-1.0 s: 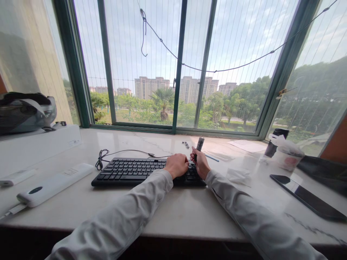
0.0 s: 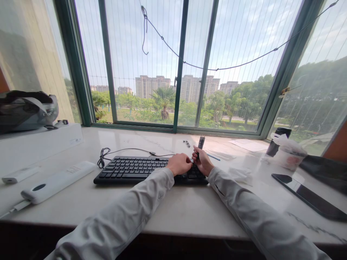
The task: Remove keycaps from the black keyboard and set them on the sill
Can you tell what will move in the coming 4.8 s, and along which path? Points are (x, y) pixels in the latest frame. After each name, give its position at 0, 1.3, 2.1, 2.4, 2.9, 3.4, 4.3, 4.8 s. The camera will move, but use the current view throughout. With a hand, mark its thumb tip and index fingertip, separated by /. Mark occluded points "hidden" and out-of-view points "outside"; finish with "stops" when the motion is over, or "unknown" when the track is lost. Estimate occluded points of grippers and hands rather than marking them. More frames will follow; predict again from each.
dark handheld prying tool: (200, 147) (203, 148) (203, 148) (203, 149) (212, 142) (198, 146) stops
black keycap: hidden (193, 162) (193, 162) (192, 162) (192, 158) (188, 149) stops
left hand: (193, 164)/(190, 164) (197, 164)/(192, 162) (195, 164)/(192, 163) (195, 164)/(193, 163) (193, 159)/(190, 159) (188, 149)/(189, 148) stops
right hand: (193, 145)/(196, 152) (194, 149)/(200, 156) (193, 150)/(200, 158) (192, 151)/(199, 159) (202, 141)/(208, 150) (190, 150)/(191, 152) (194, 146)/(191, 150) (193, 148)/(193, 149)

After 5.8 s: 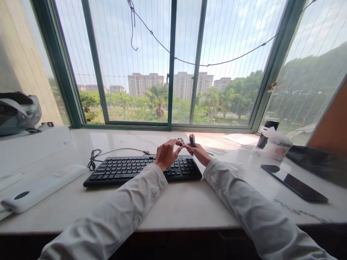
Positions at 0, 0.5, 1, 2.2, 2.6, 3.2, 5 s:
black keycap: (183, 144) (175, 144) (178, 137) hidden hidden hidden hidden
left hand: (183, 147)/(181, 144) (176, 146)/(175, 144) (180, 139)/(178, 138) (179, 140)/(178, 139) (179, 140)/(179, 139) (180, 140)/(178, 139) (185, 152)/(183, 152)

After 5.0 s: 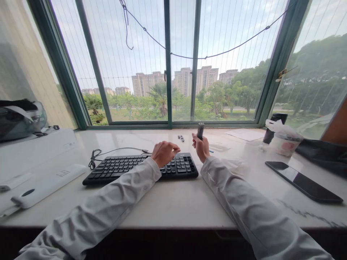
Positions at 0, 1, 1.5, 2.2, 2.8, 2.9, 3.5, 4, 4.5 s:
black keycap: hidden hidden hidden (183, 159) (184, 160) (184, 160) (184, 160) (177, 144) (178, 145)
left hand: (181, 151)/(180, 150) (185, 159)/(186, 159) (185, 158)/(183, 160) (182, 160)/(181, 161) (186, 161)/(184, 161) (187, 161)/(184, 160) (186, 162)/(184, 162) (177, 144)/(177, 144) (179, 146)/(178, 147)

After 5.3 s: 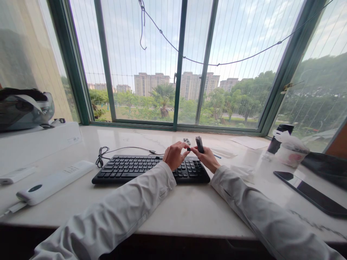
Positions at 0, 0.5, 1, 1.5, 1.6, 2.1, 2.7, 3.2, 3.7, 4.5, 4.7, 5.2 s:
dark handheld prying tool: (200, 145) (200, 145) (199, 145) (199, 145) (199, 145) (200, 145) (199, 145) (199, 145) (203, 144) (216, 139) stops
black keycap: (189, 149) (189, 149) (189, 148) (188, 149) (188, 149) (189, 149) (189, 149) (189, 149) (188, 149) (180, 145) (182, 141) hidden
left hand: (189, 151)/(189, 149) (189, 151)/(189, 148) (189, 150)/(189, 148) (189, 151)/(189, 147) (189, 151)/(189, 147) (190, 151)/(189, 148) (189, 151)/(189, 148) (189, 151)/(189, 148) (188, 152)/(189, 149) (182, 147)/(181, 144) (183, 144)/(183, 142) (186, 141)/(185, 140)
right hand: (192, 149)/(191, 151) (192, 149)/(191, 152) (192, 149)/(191, 151) (192, 149)/(190, 151) (192, 149)/(190, 151) (192, 148)/(191, 151) (192, 149)/(190, 152) (192, 149)/(190, 152) (196, 144)/(193, 148) (209, 138)/(203, 144) stops

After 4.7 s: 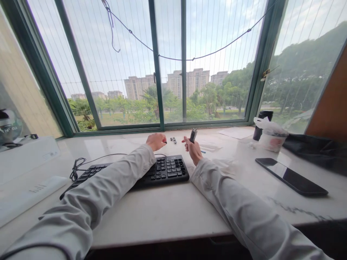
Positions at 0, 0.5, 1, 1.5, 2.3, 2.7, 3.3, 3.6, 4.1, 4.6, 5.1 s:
dark handheld prying tool: (192, 137) (193, 135) (193, 136) (192, 135) (192, 136) (188, 139) (180, 143) (181, 144) (181, 144) (181, 144) (178, 146)
left hand: (166, 144)/(166, 142) (171, 140)/(171, 140) (172, 142)/(172, 141) (173, 142)/(172, 141) (178, 168)/(174, 156) (173, 186)/(174, 155) (170, 180)/(169, 154) (169, 161)/(169, 159) (171, 163)/(171, 164) (168, 162)/(167, 164) (168, 165)/(168, 167)
right hand: (185, 137)/(182, 142) (187, 136)/(185, 141) (186, 135)/(184, 141) (187, 136)/(184, 141) (184, 136)/(184, 142) (178, 139)/(179, 145) (169, 146)/(173, 150) (171, 145)/(174, 150) (171, 144)/(173, 150) (171, 146)/(173, 150) (168, 147)/(171, 152)

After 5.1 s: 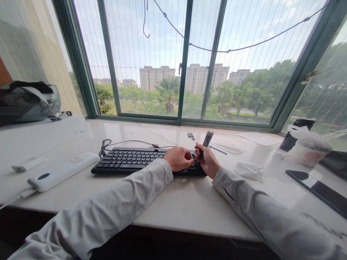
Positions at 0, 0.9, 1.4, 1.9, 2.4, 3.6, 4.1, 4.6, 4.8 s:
dark handheld prying tool: (206, 142) (209, 147) (212, 139) (201, 144) (199, 145) (205, 141) (214, 136) stops
black keycap: (194, 160) (194, 161) (191, 149) (190, 145) (189, 146) (182, 141) (189, 135) hidden hidden
left hand: (193, 160)/(191, 161) (199, 165)/(195, 163) (192, 149)/(191, 148) (192, 147)/(191, 143) (191, 148)/(191, 145) (183, 144)/(183, 142) (191, 136)/(190, 137) stops
right hand: (195, 142)/(197, 148) (195, 147)/(203, 159) (201, 138)/(204, 149) (193, 146)/(193, 150) (193, 146)/(194, 151) (203, 141)/(203, 146) (212, 138)/(208, 143) stops

